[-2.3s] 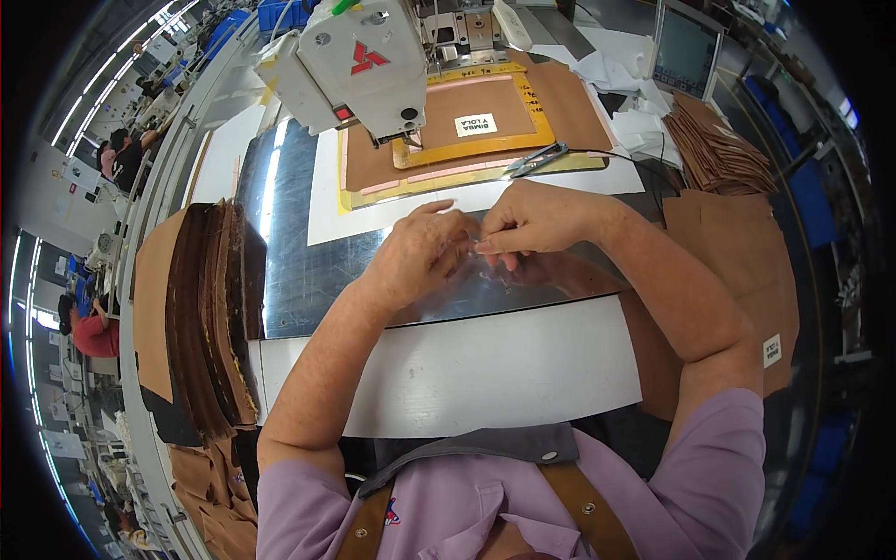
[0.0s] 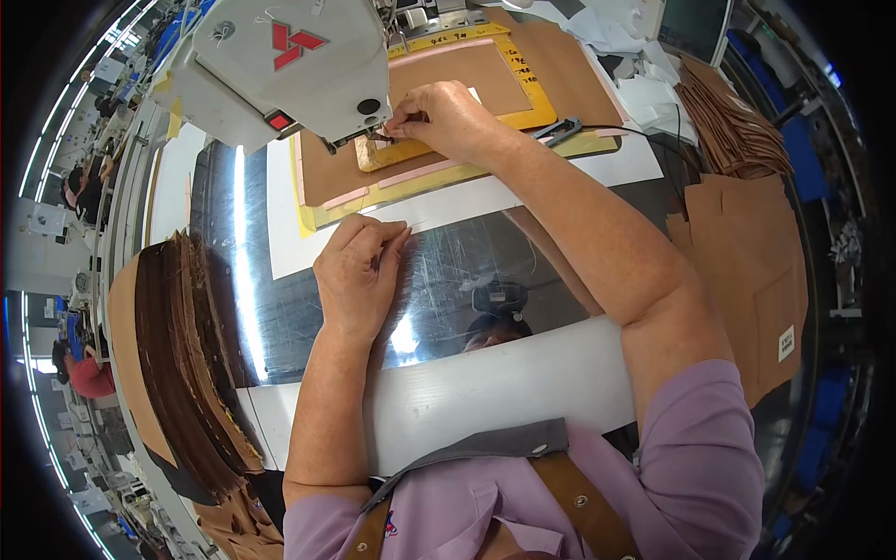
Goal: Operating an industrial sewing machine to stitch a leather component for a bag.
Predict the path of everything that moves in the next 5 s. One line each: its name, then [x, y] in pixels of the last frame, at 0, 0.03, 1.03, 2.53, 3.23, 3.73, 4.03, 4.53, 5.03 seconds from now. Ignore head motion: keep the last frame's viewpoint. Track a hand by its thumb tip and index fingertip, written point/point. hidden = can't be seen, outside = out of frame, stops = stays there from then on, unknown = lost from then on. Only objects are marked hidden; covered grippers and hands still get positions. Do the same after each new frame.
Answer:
white cloth: [605, 29] [605, 29] [605, 29] [593, 19] [435, 164] stops
right hand: [395, 128]/[391, 122] [395, 130]/[392, 124] [390, 123]/[386, 115] [605, 24]/[612, 25] [406, 116]/[398, 108] [400, 119]/[397, 113] [399, 117]/[396, 113] [399, 123]/[404, 108] [400, 125]/[402, 109]

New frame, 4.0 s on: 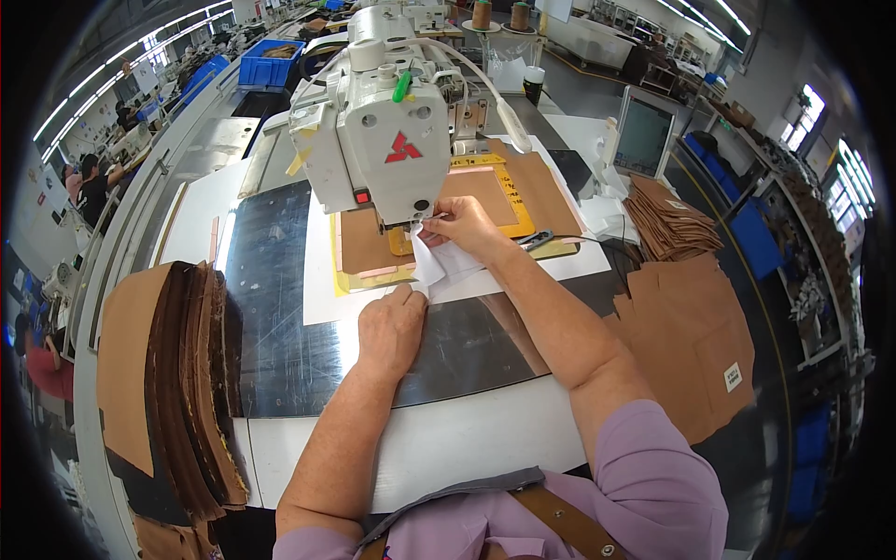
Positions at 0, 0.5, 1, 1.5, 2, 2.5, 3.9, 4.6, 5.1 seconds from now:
white cloth: [435, 262] [438, 261] [439, 264] [436, 260] [436, 262] [438, 266] [443, 252] [438, 257] [466, 247]
right hand: [421, 223]/[417, 220] [420, 228]/[423, 217] [421, 230]/[422, 217] [421, 230]/[423, 218] [421, 226]/[420, 216] [424, 228]/[427, 218] [442, 224]/[443, 214] [417, 225]/[421, 210] [448, 218]/[449, 208]

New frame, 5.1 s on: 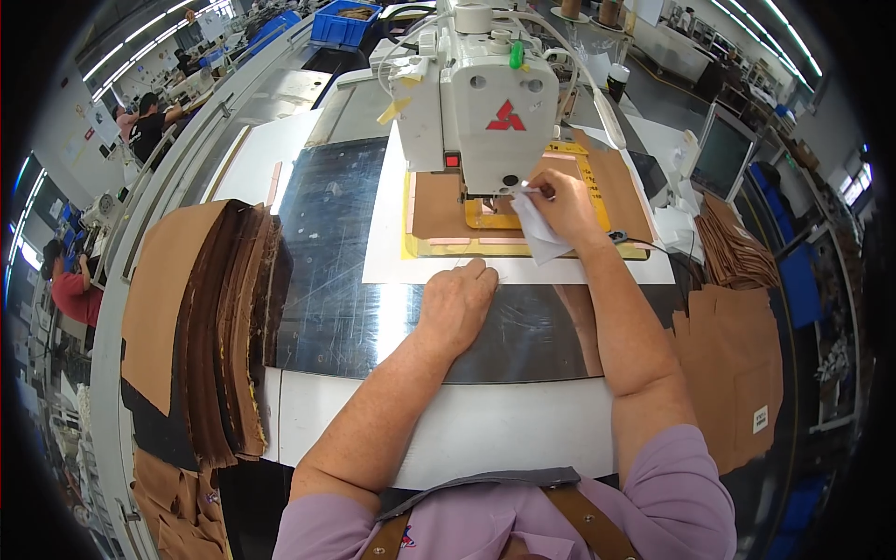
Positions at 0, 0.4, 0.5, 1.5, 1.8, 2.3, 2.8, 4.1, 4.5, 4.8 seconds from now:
white cloth: [539, 231] [589, 169] [628, 148] [688, 190] stops
left hand: [492, 285]/[486, 286] [488, 284]/[482, 285] [488, 283]/[482, 283] [474, 272]/[477, 264] [476, 269]/[474, 265] [488, 264]/[485, 257] [489, 271]/[485, 264] [482, 216]/[476, 219] [482, 217]/[475, 218] [478, 218]/[468, 217]
right hand: [527, 198]/[529, 189] [634, 144]/[638, 143] [666, 140]/[670, 138] [493, 274]/[491, 266] [505, 264]/[504, 263] [506, 262]/[504, 257] [500, 262]/[500, 259] [516, 221]/[518, 218] [511, 210]/[507, 204] [510, 211]/[505, 206]

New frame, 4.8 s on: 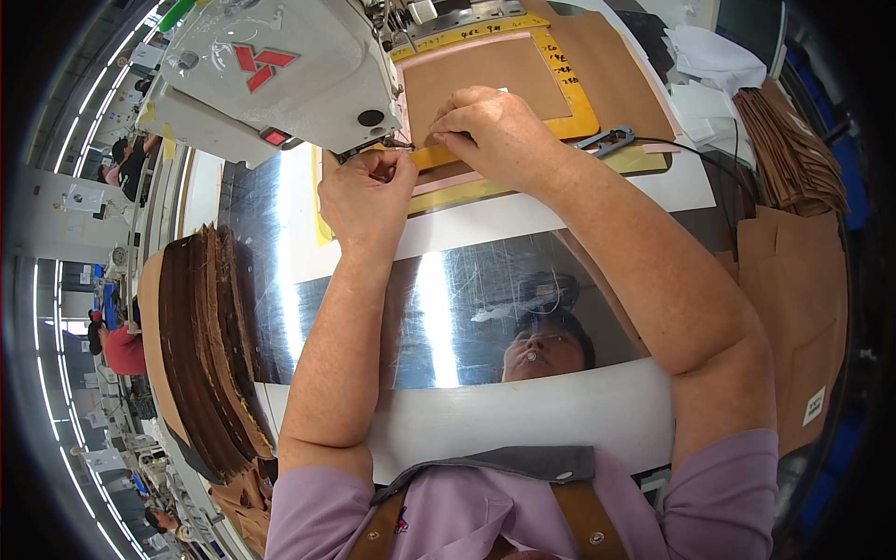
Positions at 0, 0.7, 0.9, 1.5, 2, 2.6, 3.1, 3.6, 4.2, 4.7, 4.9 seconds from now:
right hand: [444, 136]/[438, 131] [444, 135]/[440, 128] [444, 134]/[442, 128] [444, 133]/[440, 128] [435, 149]/[430, 140] [427, 150]/[421, 151] [435, 152]/[431, 148] [435, 142]/[429, 130] [423, 141]/[410, 132] [413, 138]/[404, 130] [414, 137]/[406, 130]

